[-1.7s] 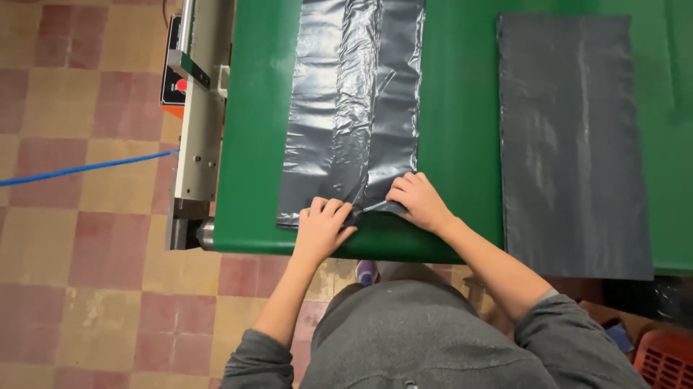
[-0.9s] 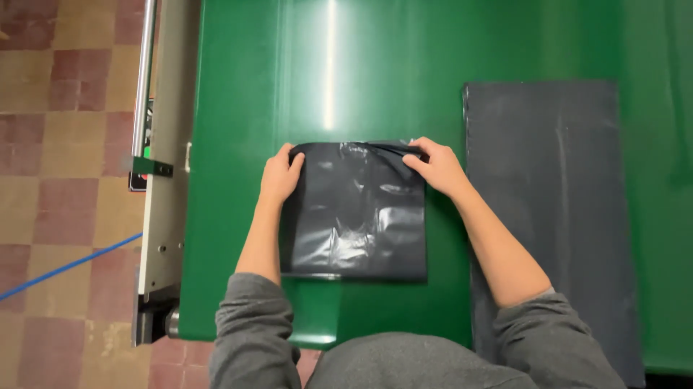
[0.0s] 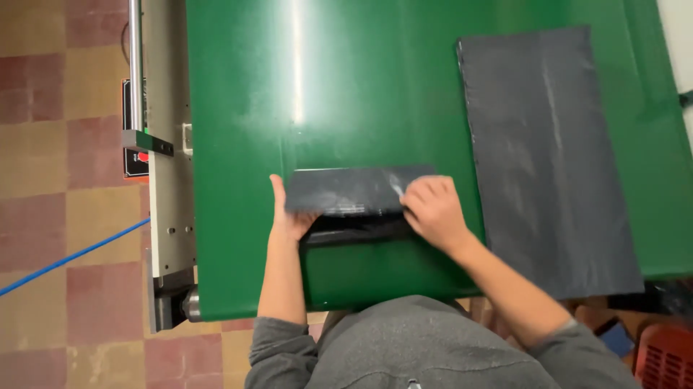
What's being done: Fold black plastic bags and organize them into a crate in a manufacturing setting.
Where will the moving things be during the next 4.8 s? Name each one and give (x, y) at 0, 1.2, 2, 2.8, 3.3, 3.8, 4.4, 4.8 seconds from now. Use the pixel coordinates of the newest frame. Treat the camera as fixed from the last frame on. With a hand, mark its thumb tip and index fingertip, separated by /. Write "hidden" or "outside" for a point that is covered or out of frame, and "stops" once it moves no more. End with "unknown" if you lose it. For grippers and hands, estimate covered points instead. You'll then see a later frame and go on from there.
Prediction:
glossy black plastic bag: (357, 198) (387, 223) (386, 216) stops
matte black plastic bag: (545, 162) (545, 162) (529, 180) (502, 156) (510, 172) (538, 175) (566, 184) (580, 175)
left hand: (273, 175)/(320, 172) (368, 209)/(352, 206) (532, 259)/(524, 253) (496, 105)/(477, 103) (432, 144)/(447, 150) (506, 228)/(504, 223) (558, 159)/(543, 151) (562, 190)/(564, 175)
right hand: (406, 206)/(405, 199) (406, 244)/(406, 243) (643, 266)/(638, 255) (540, 96)/(548, 77) (590, 190)/(588, 179) (539, 231)/(535, 205) (578, 209)/(573, 202) (578, 206)/(577, 189)

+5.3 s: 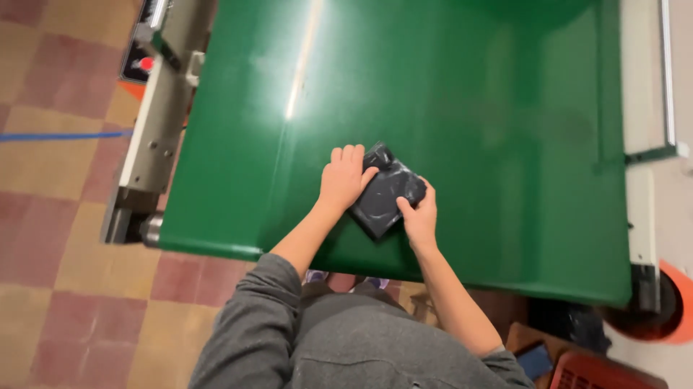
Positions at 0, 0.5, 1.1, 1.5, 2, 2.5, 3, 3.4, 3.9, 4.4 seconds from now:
matte black plastic bag: (386, 193) (398, 213) outside outside outside outside hidden hidden hidden hidden
glossy black plastic bag: hidden hidden hidden hidden hidden hidden (344, 1) (344, 1) (296, 177) (298, 169)
left hand: (376, 170)/(362, 148) (375, 201)/(374, 187) outside outside outside outside (403, 349)/(402, 334) (345, 331)/(339, 298) (325, 297)/(307, 253) (322, 274)/(309, 247)
right hand: (398, 197)/(416, 175) (407, 230)/(447, 190) outside outside outside outside (416, 346)/(417, 322) (362, 312)/(368, 276) (345, 286)/(347, 240) (346, 253)/(339, 239)

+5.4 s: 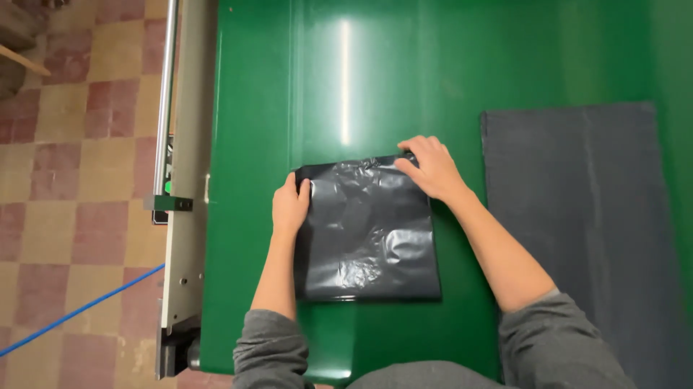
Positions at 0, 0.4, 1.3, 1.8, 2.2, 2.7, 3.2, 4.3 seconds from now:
glossy black plastic bag: (366, 230) (365, 228) (359, 283) (403, 280) (411, 298) (398, 283) stops
matte black plastic bag: (585, 238) (585, 238) (585, 238) (585, 238) (585, 238) (551, 243) (522, 220) (527, 244)
left hand: (307, 177)/(299, 175) (353, 224)/(349, 208) (324, 313)/(320, 309) (377, 259)/(372, 260) (417, 322)/(409, 294) outside/(535, 388) (486, 159)/(497, 172) (480, 226)/(472, 215)
right hand: (398, 161)/(402, 147) (395, 171)/(396, 160) (361, 326)/(354, 306) (414, 307)/(408, 295) outside/(479, 360) outside (656, 182)/(661, 174) (654, 315)/(653, 303)

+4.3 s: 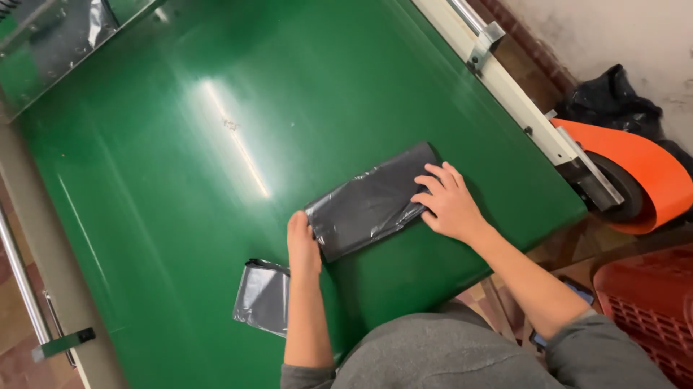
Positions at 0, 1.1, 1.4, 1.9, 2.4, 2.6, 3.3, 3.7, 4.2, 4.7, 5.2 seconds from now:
glossy black plastic bag: (263, 297) (263, 297) (263, 297) (263, 297) (279, 303) (277, 303) hidden hidden hidden hidden hidden
matte black plastic bag: (371, 202) (405, 206) (411, 199) (365, 234) (295, 277) (290, 287) outside outside outside hidden hidden
left hand: (300, 216)/(304, 209) (379, 210)/(385, 232) (381, 195)/(369, 200) (315, 281)/(306, 279) (261, 282)/(241, 276) (266, 273)/(257, 268) outside outside outside outside outside
right hand: (426, 209)/(418, 201) (420, 249)/(412, 244) (433, 207)/(432, 209) (372, 246)/(373, 222) (296, 292)/(300, 262) (292, 298)/(291, 259) outside outside outside outside outside

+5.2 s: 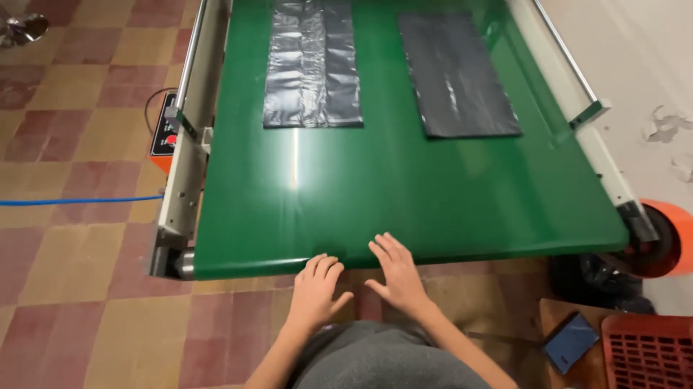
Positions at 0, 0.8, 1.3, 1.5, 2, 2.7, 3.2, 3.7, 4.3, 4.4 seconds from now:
glossy black plastic bag: (312, 59) (314, 155) (343, 155) (344, 157) (343, 151) (335, 162) (352, 174) (369, 189) (366, 179) (366, 179)
matte black plastic bag: (457, 73) (457, 73) (457, 73) (457, 73) (457, 73) (457, 73) (457, 73) (457, 73) (457, 73) (517, 145)
left hand: (349, 295)/(340, 265) (328, 266)/(323, 232) (287, 231)/(285, 226) (292, 137)/(291, 136) (301, 111)/(290, 104) (273, 150)/(289, 155) (325, 220)/(319, 217) (353, 173)/(341, 176) (465, 252)/(486, 236) (477, 248)/(488, 237)
right hand: (369, 283)/(372, 243) (361, 251)/(356, 223) (401, 232)/(396, 223) (390, 150)/(395, 146) (366, 113)/(371, 101) (375, 178)/(371, 171) (340, 215)/(332, 200) (384, 202)/(377, 202) (540, 266)/(543, 226) (560, 260)/(554, 234)

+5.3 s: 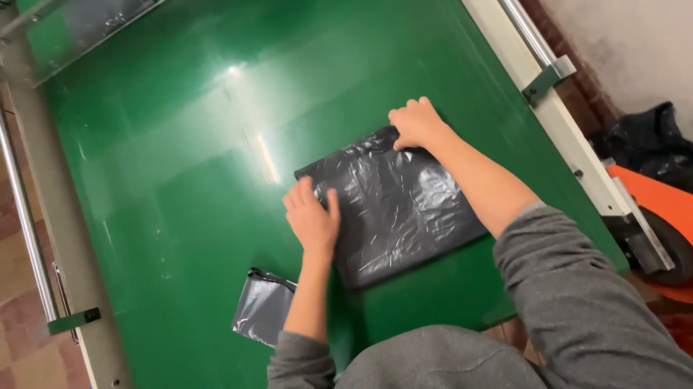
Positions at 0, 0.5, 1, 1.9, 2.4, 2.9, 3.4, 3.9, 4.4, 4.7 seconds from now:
glossy black plastic bag: (263, 308) (263, 308) (263, 308) (263, 308) (278, 315) (285, 311) outside hidden hidden hidden
matte black plastic bag: (392, 209) (394, 231) (407, 233) (467, 233) (304, 276) (313, 277) (336, 354) outside outside outside
left hand: (332, 192)/(309, 181) (296, 238)/(336, 228) (377, 293)/(374, 287) (421, 258)/(411, 251) (250, 302)/(236, 295) (265, 290)/(248, 279) outside outside outside outside
right hand: (395, 151)/(396, 127) (446, 246)/(434, 240) (406, 305)/(393, 283) (462, 264)/(463, 248) (295, 319)/(299, 293) (289, 321)/(304, 286) outside outside outside outside

